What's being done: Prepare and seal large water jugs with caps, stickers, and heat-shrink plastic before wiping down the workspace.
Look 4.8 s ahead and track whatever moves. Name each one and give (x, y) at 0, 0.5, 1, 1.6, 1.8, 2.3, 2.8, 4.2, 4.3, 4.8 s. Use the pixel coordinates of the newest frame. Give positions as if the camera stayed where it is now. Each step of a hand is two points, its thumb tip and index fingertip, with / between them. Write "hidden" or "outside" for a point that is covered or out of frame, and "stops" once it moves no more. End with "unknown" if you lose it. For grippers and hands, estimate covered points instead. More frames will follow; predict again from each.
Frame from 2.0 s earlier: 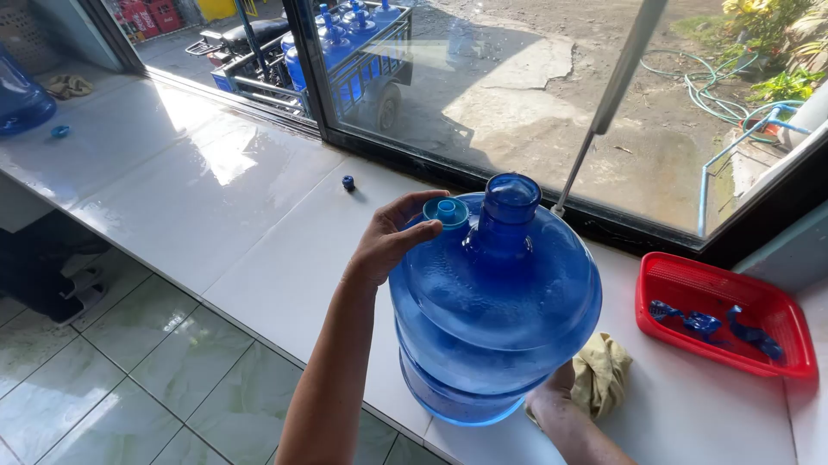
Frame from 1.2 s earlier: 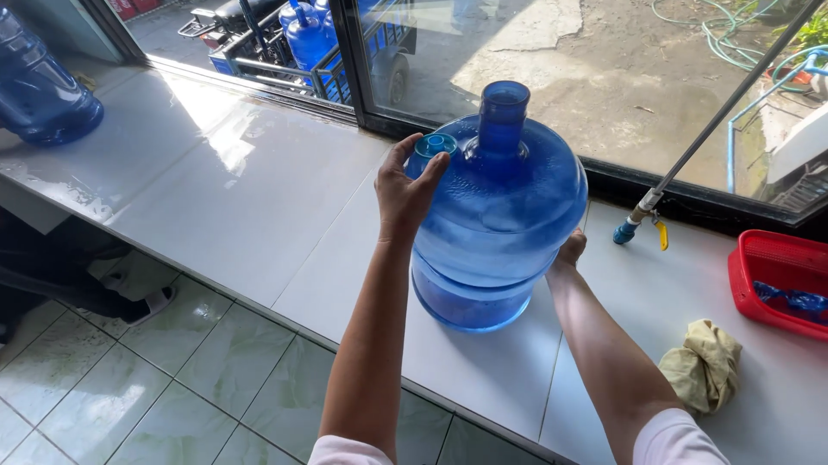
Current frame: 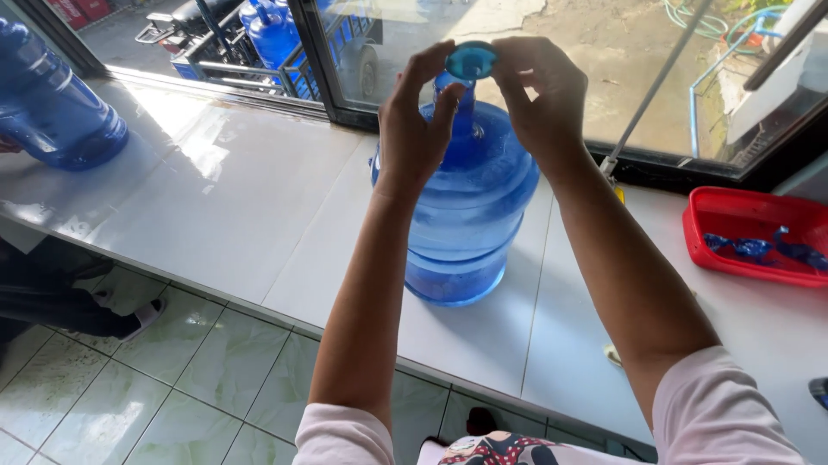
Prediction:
dark blue water jug with round label: (54, 103) (54, 103) (54, 103) (54, 103) (54, 103) (54, 103) (52, 81) (631, 392) (643, 379) (698, 263)
teal jug cap: (472, 61) (458, 71) (525, 95) stops
teal jug cap: hidden hidden hidden hidden hidden outside (41, 80) (541, 334) (582, 321) (692, 254)
left hand: (460, 86)/(447, 45) (450, 101)/(435, 62) (335, 149)/(299, 113) (142, 177)/(105, 149) (112, 155)/(73, 127) (65, 80)/outside (82, 86)/(40, 60) (570, 409)/(562, 289) (614, 408)/(602, 274) (716, 334)/(675, 214)
right hand: (495, 64)/(496, 49) (490, 85)/(480, 67) (327, 170)/(316, 149) (136, 181)/(127, 151) (108, 160)/(97, 128) (84, 66)/(108, 37) (157, 81)/(193, 69) outside (767, 461)/(815, 438) outside

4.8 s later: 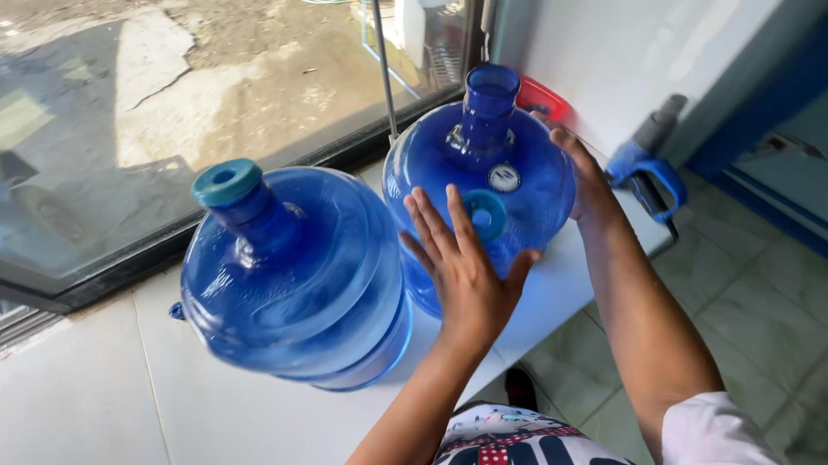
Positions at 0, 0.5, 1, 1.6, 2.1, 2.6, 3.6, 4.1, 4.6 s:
dark blue water jug with round label: (481, 194) (453, 201) (476, 187) (481, 192) (480, 191) (450, 207) stops
teal jug cap: (481, 216) (490, 210) (485, 182) (502, 170) (504, 169) (653, 154) (753, 31) outside (812, 50)
left hand: (540, 253)/(444, 191) (547, 234)/(448, 196) (507, 185)/(435, 179) (527, 173)/(457, 168) (529, 172)/(456, 166) (675, 183)/(604, 135) (764, 17)/(741, 14) outside (798, 28)/(795, 29)
right hand: (561, 133)/(535, 118) (503, 106)/(470, 117) (457, 144)/(428, 131) (439, 154)/(417, 147) (447, 153)/(426, 149) (489, 142)/(474, 140) outside outside outside

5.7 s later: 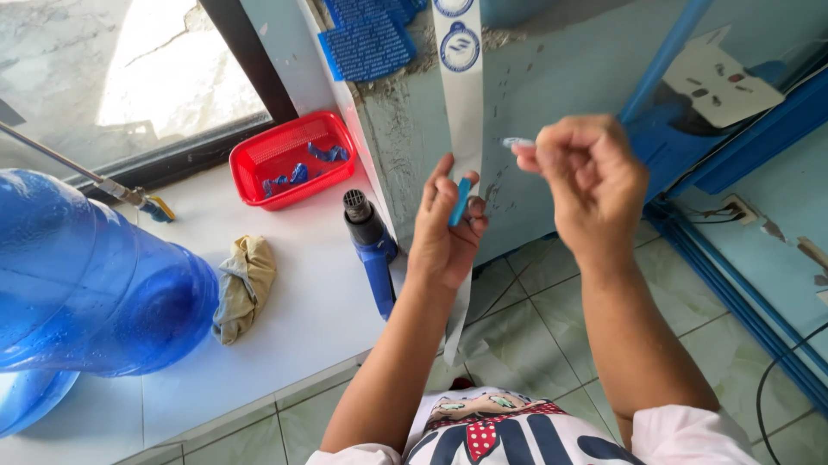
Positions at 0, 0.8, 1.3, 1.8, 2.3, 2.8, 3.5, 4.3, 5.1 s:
teal jug cap: (461, 203) (461, 243) (458, 240) (414, 237) (148, 280) outside outside stops
white strip of round stickers: (463, 110) (463, 110) (463, 110) (463, 110) (463, 110) hidden hidden (433, 114) (441, 96)
round logo sticker: (519, 143) (462, 243) (460, 239) (412, 240) (154, 278) outside outside stops
round logo sticker: (459, 49) (459, 49) (459, 49) (459, 49) hidden hidden hidden (418, 47) (438, 41)
left hand: (447, 182)/(450, 155) (427, 220)/(477, 208) (442, 224)/(475, 207) (395, 223)/(423, 199) (158, 275)/(170, 231) (8, 261)/outside (68, 240)/outside (435, 84)/(396, 32) (445, 86)/(443, 75)
right hand: (544, 141)/(549, 137) (480, 250)/(477, 244) (483, 249)/(473, 241) (424, 243)/(412, 216) (199, 291)/(157, 255) outside (85, 223)/(69, 156) (450, 75)/(456, 33) (455, 70)/(453, 61)

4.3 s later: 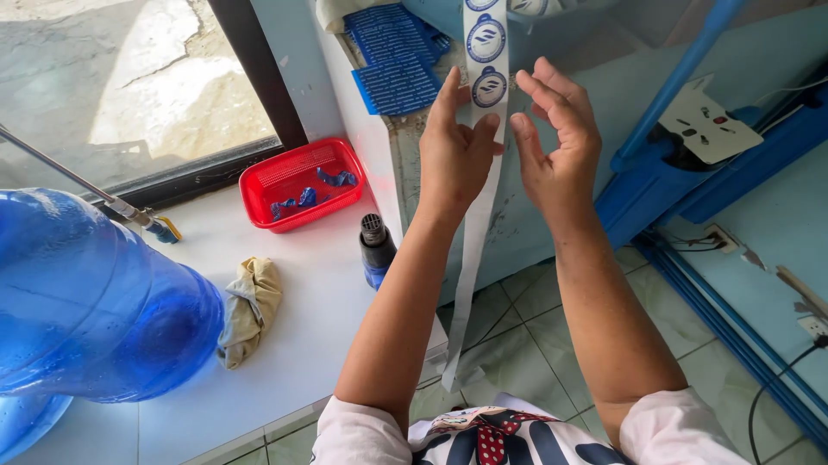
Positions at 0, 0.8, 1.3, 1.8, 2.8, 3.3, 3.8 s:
white strip of round stickers: (488, 149) (499, 133) (487, 111) stops
round logo sticker: (488, 89) (507, 85) (535, 72) (281, 247) outside outside outside
left hand: (490, 120)/(454, 70) (499, 121)/(498, 112) (484, 138)/(462, 100) (275, 239)/(239, 211) outside outside outside
right hand: (512, 114)/(523, 77) (518, 110)/(519, 102) (555, 77)/(557, 73) (303, 208)/(308, 200) outside outside outside

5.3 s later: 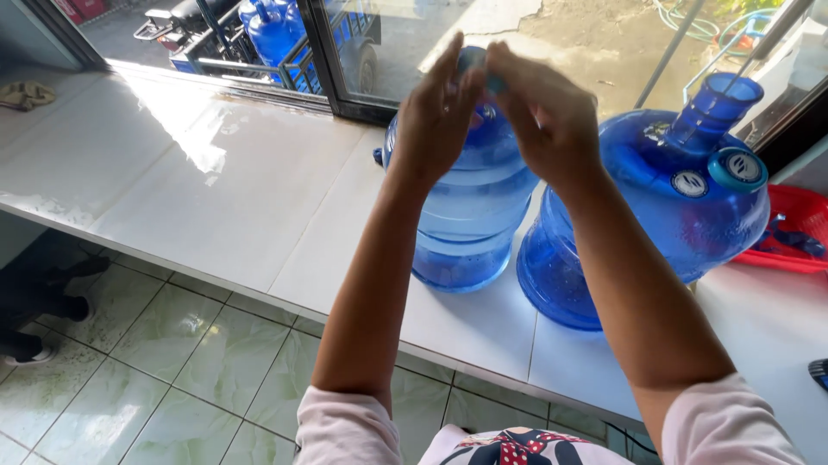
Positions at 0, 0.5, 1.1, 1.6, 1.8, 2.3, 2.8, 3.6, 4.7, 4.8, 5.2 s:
teal jug cap: (475, 65) (471, 63) (472, 87) (426, 53) stops
blue heat-shrink plastic sleeve: outside outside outside outside outside outside outside outside (478, 197) (438, 160) (405, 61)
left hand: (478, 77)/(463, 28) (464, 72)/(473, 35) (472, 97)/(467, 67) (486, 127)/(484, 96) (575, 165)/(579, 133) outside outside outside (447, 194)/(460, 191) (410, 166)/(418, 166) (395, 70)/(403, 73)
right hand: (497, 100)/(488, 66) (484, 66)/(472, 48) (480, 94)/(468, 68) (483, 162)/(513, 108) (562, 211)/(620, 153) outside outside outside (522, 173)/(512, 174) (477, 145)/(465, 147) (436, 42)/(432, 48)

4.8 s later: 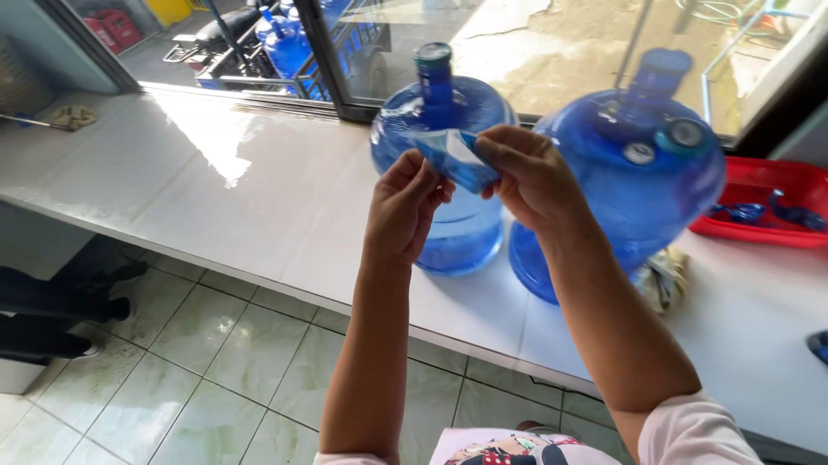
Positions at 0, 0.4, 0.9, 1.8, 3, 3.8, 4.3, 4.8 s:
blue heat-shrink plastic sleeve: (455, 158) (420, 65) (407, 31) (417, 40) (420, 44) (433, 58) stops
left hand: (430, 164)/(437, 164) (412, 76)/(419, 79) (425, 55)/(426, 44) (422, 78)/(425, 69) (450, 87)/(453, 74) (430, 39)/(441, 23) (401, 30)/(426, 23) (452, 73)/(436, 32)
right hand: (492, 142)/(481, 144) (450, 48)/(446, 54) (433, 27)/(448, 32) (457, 58)/(446, 76) (468, 63)/(469, 55) (462, 48)/(466, 48) (450, 47)/(456, 44) (459, 68)/(457, 72)

